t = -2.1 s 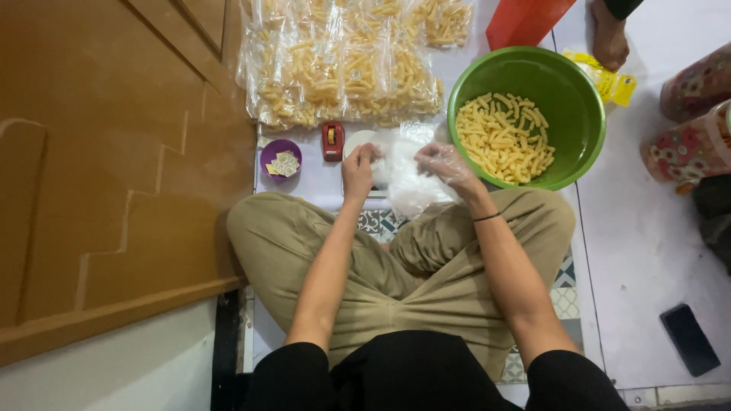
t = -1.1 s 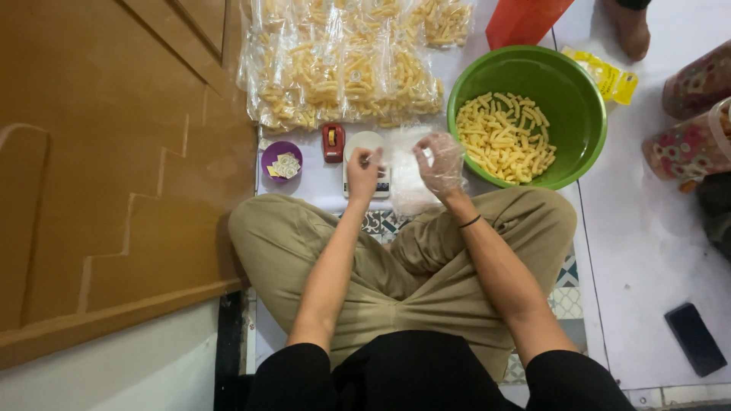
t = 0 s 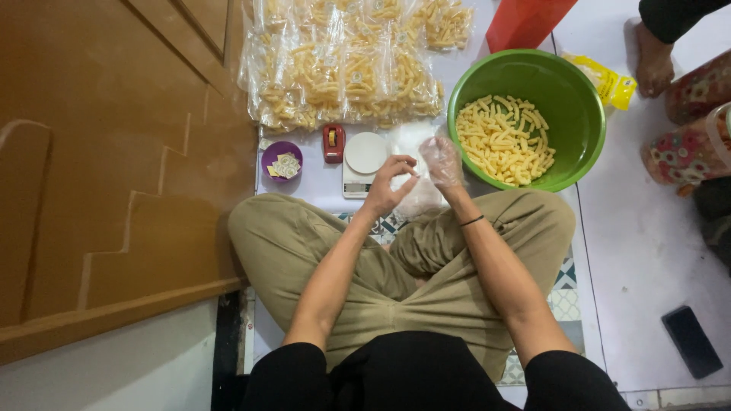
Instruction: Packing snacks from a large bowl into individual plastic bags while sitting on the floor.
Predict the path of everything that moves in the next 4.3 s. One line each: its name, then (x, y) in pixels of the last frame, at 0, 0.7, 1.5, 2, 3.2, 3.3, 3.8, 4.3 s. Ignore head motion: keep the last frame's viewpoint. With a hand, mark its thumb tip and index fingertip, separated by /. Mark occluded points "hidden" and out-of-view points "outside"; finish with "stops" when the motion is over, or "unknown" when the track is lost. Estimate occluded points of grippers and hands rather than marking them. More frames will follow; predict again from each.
clear plastic bag: (416, 154) (401, 158) (398, 158) (400, 158) (396, 150) (397, 151) (408, 144) (393, 145)
left hand: (418, 179)/(416, 176) (388, 153)/(379, 156) (364, 144)/(371, 145) (389, 157)/(386, 156) (364, 146)/(375, 160) (359, 147)/(375, 163) (390, 154)/(369, 137) (377, 161)/(386, 153)
right hand: (417, 145)/(426, 143) (407, 164)/(416, 160) (417, 162)/(416, 157) (412, 158)/(416, 153) (421, 156)/(423, 147) (420, 153)/(421, 147) (440, 143)/(444, 121) (413, 154)/(412, 150)

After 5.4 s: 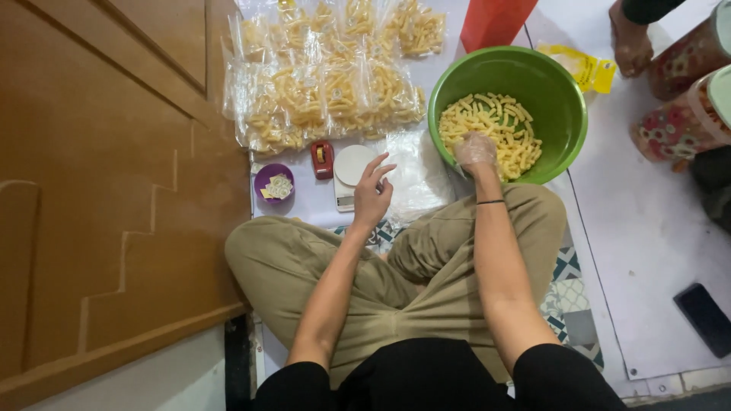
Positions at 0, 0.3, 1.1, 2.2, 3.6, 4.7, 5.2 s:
clear plastic bag: (404, 169) (413, 163) (417, 166) (409, 162) (410, 161) (412, 161) (417, 158)
handful of yellow snack sticks: hidden hidden (425, 155) (403, 163) hidden hidden hidden
handful of yellow snack sticks: hidden hidden hidden hidden (436, 133) (412, 156) hidden
left hand: (384, 182)/(397, 167) (398, 169)/(405, 153) (415, 176)/(411, 143) (409, 177)/(403, 144) (415, 168)/(404, 141) (412, 170)/(401, 141) (405, 164)/(397, 133)
right hand: (458, 142)/(462, 138) (475, 129)/(475, 116) (440, 158)/(423, 147) (495, 104)/(502, 94) (432, 130)/(433, 119) (426, 142)/(421, 133) (467, 154)/(472, 135)

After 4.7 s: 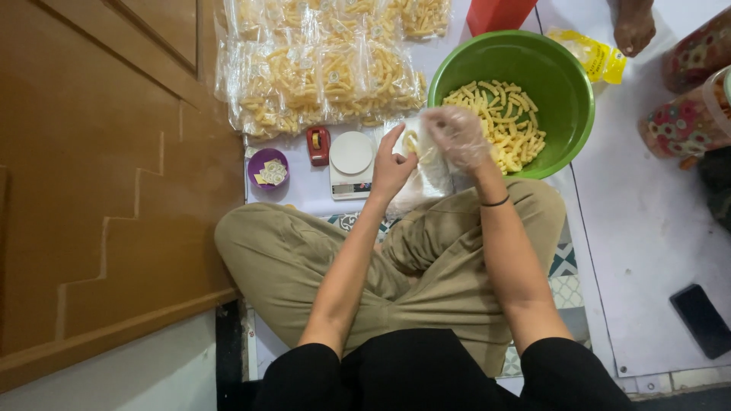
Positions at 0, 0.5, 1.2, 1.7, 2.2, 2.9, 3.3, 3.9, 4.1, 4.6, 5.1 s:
clear plastic bag: (413, 146) (419, 144) (415, 155) (417, 160) (415, 160) (418, 155) (415, 142) (420, 159) (425, 159) (423, 143) (416, 151)
left hand: (413, 156)/(402, 126) (406, 150)/(399, 116) (408, 158)/(401, 125) (411, 158)/(399, 118) (410, 166)/(407, 124) (406, 163)/(406, 124) (404, 155)/(402, 115) (409, 163)/(406, 127) (413, 156)/(408, 118) (406, 149)/(401, 110) (401, 155)/(404, 114)
right hand: (428, 126)/(423, 117) (470, 141)/(475, 122) (471, 134)/(475, 128) (414, 139)/(419, 123) (419, 162)/(419, 161) (493, 142)/(497, 137) (493, 116)/(487, 115) (425, 149)/(421, 139) (421, 150)/(416, 141) (483, 135)/(482, 114) (474, 139)/(470, 126)

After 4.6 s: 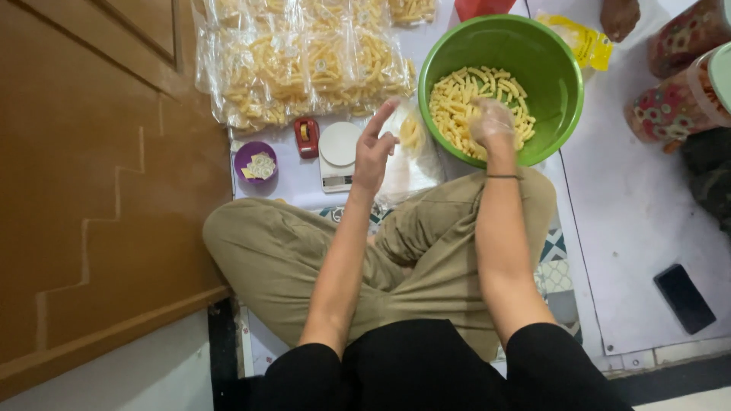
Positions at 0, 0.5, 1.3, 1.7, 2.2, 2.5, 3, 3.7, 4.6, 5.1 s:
clear plastic bag: (410, 132) (403, 140) (413, 148) (415, 151) (407, 143) (403, 138) (358, 139) (382, 141) (335, 149) (335, 149)
left hand: (392, 139)/(387, 99) (388, 145)/(389, 103) (411, 144)/(393, 101) (409, 147)/(393, 103) (401, 143)/(388, 100) (389, 133)/(380, 109) (352, 148)/(355, 139) (287, 132)/(278, 116) (271, 142)/(267, 133) (271, 143)/(270, 134)
right hand: (471, 124)/(470, 103) (463, 128)/(458, 115) (427, 133)/(423, 123) (417, 132)/(414, 118) (423, 133)/(416, 117) (414, 129)/(415, 128) (386, 133)/(392, 127) (404, 126)/(410, 131) (396, 139)/(407, 145) (401, 143)/(408, 148)

